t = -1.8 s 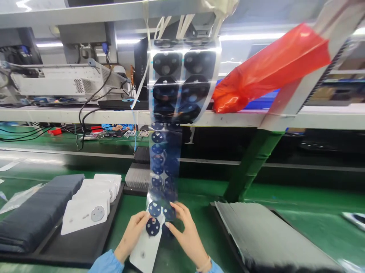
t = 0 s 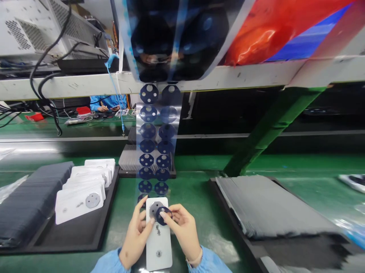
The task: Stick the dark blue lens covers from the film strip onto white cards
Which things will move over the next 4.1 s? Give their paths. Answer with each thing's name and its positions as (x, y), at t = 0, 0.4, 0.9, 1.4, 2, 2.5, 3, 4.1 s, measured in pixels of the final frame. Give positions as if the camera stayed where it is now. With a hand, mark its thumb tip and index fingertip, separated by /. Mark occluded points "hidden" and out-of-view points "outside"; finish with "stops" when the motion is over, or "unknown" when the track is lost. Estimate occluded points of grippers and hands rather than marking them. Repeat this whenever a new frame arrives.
white card: (159, 234) (163, 239) (164, 240) (164, 240) (163, 240) (162, 240) (162, 241) (192, 221)
dark blue lens cover: (163, 215) (163, 216) (163, 216) (163, 216) (162, 216) (159, 218) (159, 219) (187, 201)
left hand: (154, 217)/(146, 198) (157, 222)/(154, 204) (157, 223)/(153, 205) (158, 223)/(154, 205) (158, 223)/(154, 206) (158, 222)/(148, 209) (158, 221)/(149, 209) (96, 204)/(85, 190)
right hand: (161, 213)/(166, 213) (161, 213)/(167, 217) (162, 213)/(168, 219) (162, 213)/(167, 218) (161, 216)/(164, 219) (160, 218)/(171, 203) (167, 212)/(161, 215) (188, 199)/(193, 190)

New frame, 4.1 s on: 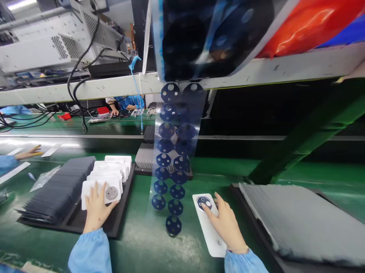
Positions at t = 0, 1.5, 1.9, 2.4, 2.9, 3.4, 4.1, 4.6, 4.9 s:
white card: (101, 195) (153, 235) (150, 235) (152, 214) (168, 232) (176, 236) stops
dark blue lens cover: (173, 225) (175, 226) (173, 224) (183, 227) (175, 219) stops
left hand: (115, 195)/(106, 182) (158, 211)/(159, 220) (155, 206)/(161, 212) (145, 199)/(148, 202) (165, 210)/(167, 206) (170, 217)/(174, 208) (170, 217)/(175, 208) (171, 219)/(175, 210) (172, 220)/(171, 218)
right hand: (206, 201)/(211, 193) (185, 220)/(171, 214) (181, 224)/(169, 220) (181, 223)/(187, 221) (175, 219)/(180, 216) (177, 216)/(181, 215) (177, 216)/(181, 215) (177, 216)/(181, 215) (174, 219)/(179, 218)

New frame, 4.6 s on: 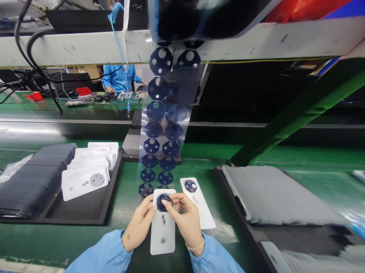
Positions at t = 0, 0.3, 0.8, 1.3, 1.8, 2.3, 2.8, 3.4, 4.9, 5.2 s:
white card: (163, 222) (163, 223) (163, 225) (160, 229) (159, 222) (201, 208) (194, 207) (200, 206) stops
white card: (85, 184) (85, 184) (85, 184) (85, 184) (85, 184) (81, 185) (81, 183) (111, 187) (100, 195) (146, 214)
dark blue lens cover: (164, 202) (163, 204) (163, 207) (161, 205) (157, 205) (195, 189) stops
dark blue lens cover: (146, 190) (146, 190) (146, 190) (146, 190) (146, 190) (146, 190) (146, 190) (146, 190) (157, 202) (170, 195)
left hand: (159, 205)/(163, 195) (160, 206)/(159, 204) (166, 212)/(155, 207) (161, 207)/(156, 204) (153, 199)/(148, 206) (103, 181)/(101, 173) (93, 180)/(85, 178) (111, 184)/(111, 173) (87, 189)/(91, 183) (145, 197)/(144, 186)
right hand: (165, 201)/(169, 199) (162, 204)/(167, 203) (162, 204)/(167, 204) (167, 199)/(165, 205) (158, 207)/(158, 206) (197, 186)/(197, 182) (190, 187)/(195, 178) (162, 202)/(162, 187) (155, 203)/(158, 197) (170, 191)/(170, 193)

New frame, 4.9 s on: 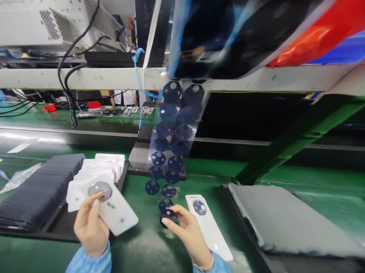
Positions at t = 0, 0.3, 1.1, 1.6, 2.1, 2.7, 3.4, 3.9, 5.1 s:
white card: (111, 207) (156, 230) (164, 239) (163, 239) (163, 239) (163, 239) (166, 241) (168, 242) (166, 247)
dark blue lens cover: (168, 218) (180, 212) (169, 219) (169, 220) (169, 221) (169, 219) (169, 220) (170, 220) (169, 227)
left hand: (98, 200)/(101, 194) (154, 213)/(152, 200) (162, 222)/(159, 202) (162, 223)/(160, 202) (162, 222)/(160, 201) (162, 222)/(160, 201) (163, 224)/(159, 203) (163, 224)/(158, 203) (169, 229)/(159, 207)
right hand: (163, 219)/(166, 213) (179, 207)/(178, 210) (168, 215)/(169, 217) (168, 216)/(169, 218) (168, 216)/(170, 218) (168, 215)/(169, 217) (169, 216)/(171, 219) (169, 216)/(172, 220) (174, 212)/(172, 220)

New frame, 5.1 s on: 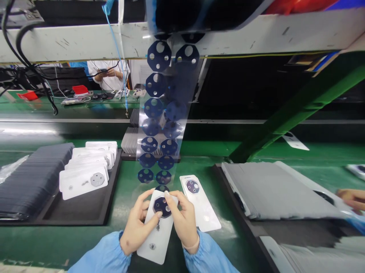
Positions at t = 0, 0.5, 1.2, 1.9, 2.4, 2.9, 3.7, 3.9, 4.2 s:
white card: (157, 227) (151, 224) (153, 221) (205, 209) stops
white card: (84, 184) (84, 184) (84, 184) (84, 184) (99, 185) (149, 209) (161, 210) (157, 208) (139, 184)
dark blue lens cover: (163, 207) (157, 201) (156, 198) (191, 187) stops
dark blue lens cover: hidden hidden (161, 203) (161, 203) (161, 203) (162, 195) (164, 198) (163, 200) (165, 208)
left hand: (160, 210)/(152, 191) (151, 202)/(146, 187) (149, 205)/(143, 185) (89, 192)/(83, 177) (97, 178)/(94, 163) (152, 188)/(155, 191) (153, 195)/(161, 198) (150, 188)/(157, 190) (144, 185)/(139, 175)
right hand: (166, 195)/(164, 202) (158, 205)/(160, 191) (164, 198)/(165, 184) (197, 182)/(200, 173) (179, 203)/(188, 172) (165, 197)/(161, 196) (167, 197)/(162, 193) (170, 197)/(165, 200) (168, 207)/(163, 212)

